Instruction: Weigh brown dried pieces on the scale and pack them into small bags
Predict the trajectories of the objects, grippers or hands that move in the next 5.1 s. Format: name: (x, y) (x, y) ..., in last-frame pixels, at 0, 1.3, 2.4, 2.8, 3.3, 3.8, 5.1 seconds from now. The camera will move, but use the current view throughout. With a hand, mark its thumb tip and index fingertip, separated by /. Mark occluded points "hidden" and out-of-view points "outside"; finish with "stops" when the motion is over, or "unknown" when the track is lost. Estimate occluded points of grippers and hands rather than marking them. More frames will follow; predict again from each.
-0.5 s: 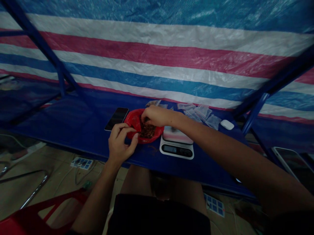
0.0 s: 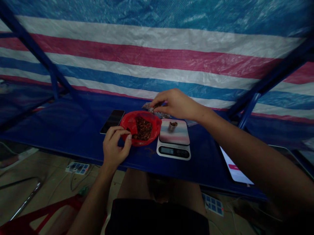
left hand: (129, 135)/(130, 135) (128, 135)/(130, 135) (128, 135)/(130, 135) (128, 135)/(130, 135) (128, 134)/(129, 135) (127, 134)/(129, 135) (165, 131)/(164, 131)
right hand: (154, 112)/(148, 112) (172, 122)/(169, 124) (183, 130)/(179, 131) (185, 130)/(180, 132) (187, 129)/(183, 131) (178, 122)/(174, 124) (210, 147)/(208, 152)

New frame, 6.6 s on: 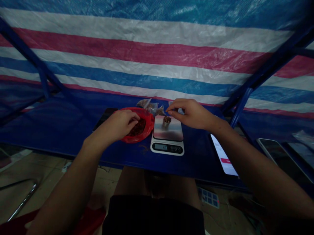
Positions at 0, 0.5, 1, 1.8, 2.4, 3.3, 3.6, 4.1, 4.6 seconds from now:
small clear plastic cup: (166, 122) (166, 122) (166, 122) (166, 122) (166, 122) (167, 122) (167, 122) (170, 115) (173, 108)
small clear zip bag: (153, 106) (153, 106) (153, 106) (153, 106) (153, 106) (153, 106) (154, 107) (161, 108) (164, 109)
left hand: (137, 121)/(142, 122) (133, 132)/(138, 131) (132, 127)/(138, 128) (167, 117)/(173, 118) (169, 118)/(172, 119) (149, 112)/(153, 108) (149, 111)/(153, 110) (161, 103)/(164, 102) (164, 102)/(167, 103)
right hand: (170, 113)/(166, 116) (173, 103)/(170, 104) (174, 107)/(171, 107) (174, 107)/(171, 108) (173, 107)/(170, 108) (169, 128)/(166, 118) (167, 125)/(166, 120) (169, 119)/(168, 114) (172, 112)/(171, 107)

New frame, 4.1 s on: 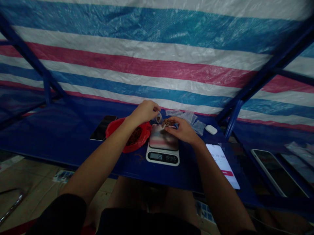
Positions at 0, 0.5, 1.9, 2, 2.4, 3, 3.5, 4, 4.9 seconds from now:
small clear plastic cup: (166, 124) (168, 118) (167, 116) (167, 115) (167, 116) (162, 129) stops
small clear zip bag: (158, 117) (161, 118) (158, 118) (158, 118) (157, 118) (153, 115) (159, 113) (157, 109) (157, 110)
left hand: (157, 112)/(161, 111) (160, 112)/(164, 113) (160, 112)/(162, 115) (160, 111)/(161, 115) (160, 112)/(163, 115) (151, 113)/(155, 114) (155, 106)/(156, 107) (153, 104)/(154, 100) (156, 104)/(155, 106)
right hand: (165, 128)/(164, 123) (168, 122)/(167, 117) (166, 119)/(165, 112) (166, 119)/(165, 111) (168, 119)/(168, 112) (160, 131)/(161, 121) (164, 108)/(163, 111) (164, 105)/(163, 108) (161, 105)/(162, 108)

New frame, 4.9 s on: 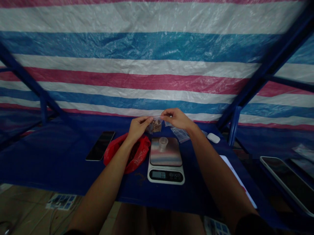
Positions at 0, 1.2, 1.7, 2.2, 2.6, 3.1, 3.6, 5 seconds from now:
red plastic bag of dried pieces: (129, 153) (129, 153) (129, 153) (129, 153) (129, 153) (130, 150) (131, 147) (129, 155)
small clear zip bag: (156, 124) (156, 127) (143, 121) (155, 125) (157, 125) (157, 134) stops
left hand: (155, 117)/(154, 119) (156, 121)/(155, 122) (142, 113)/(141, 115) (154, 120)/(153, 120) (152, 122)/(152, 120) unknown
right hand: (160, 118)/(161, 120) (156, 122)/(157, 124) (170, 116)/(171, 117) (159, 123)/(159, 124) (162, 121)/(161, 122) (169, 146)/(176, 144) unknown

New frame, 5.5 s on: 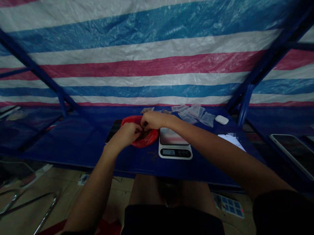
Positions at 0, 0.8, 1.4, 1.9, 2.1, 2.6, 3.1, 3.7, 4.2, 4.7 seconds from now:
left hand: (139, 134)/(144, 135) (145, 128)/(147, 127) (147, 128)/(150, 127) (147, 128)/(150, 126) (148, 127)/(151, 126) (163, 122)/(167, 121) (170, 122)/(174, 122) (157, 121)/(161, 121) (145, 131)/(151, 132) (150, 122)/(155, 123)
right hand: (146, 128)/(143, 131) (169, 123)/(164, 123) (170, 123)/(166, 124) (170, 125)/(168, 125) (171, 125)/(168, 126) (172, 119)/(165, 123) (172, 120)/(163, 117) (175, 114)/(168, 115) (167, 113)/(161, 113) (176, 111)/(174, 111)

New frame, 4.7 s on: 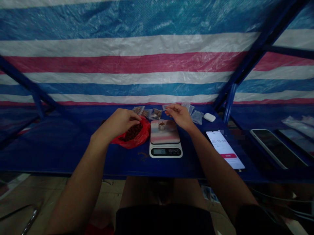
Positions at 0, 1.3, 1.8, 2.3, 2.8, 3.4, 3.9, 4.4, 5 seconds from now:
left hand: (140, 122)/(144, 122) (164, 122)/(168, 124) (165, 122)/(169, 121) (139, 126)/(143, 127) (135, 132)/(140, 134) (135, 127)/(141, 129) (157, 117)/(164, 118) (162, 121)/(168, 122) (164, 123)/(168, 123)
right hand: (166, 110)/(164, 109) (174, 128)/(172, 129) (172, 118)/(171, 121) (166, 115)/(164, 119) (166, 116)/(164, 120) (165, 117)/(164, 121) (166, 116)/(164, 120) (167, 116)/(165, 120) (182, 123)/(182, 125)

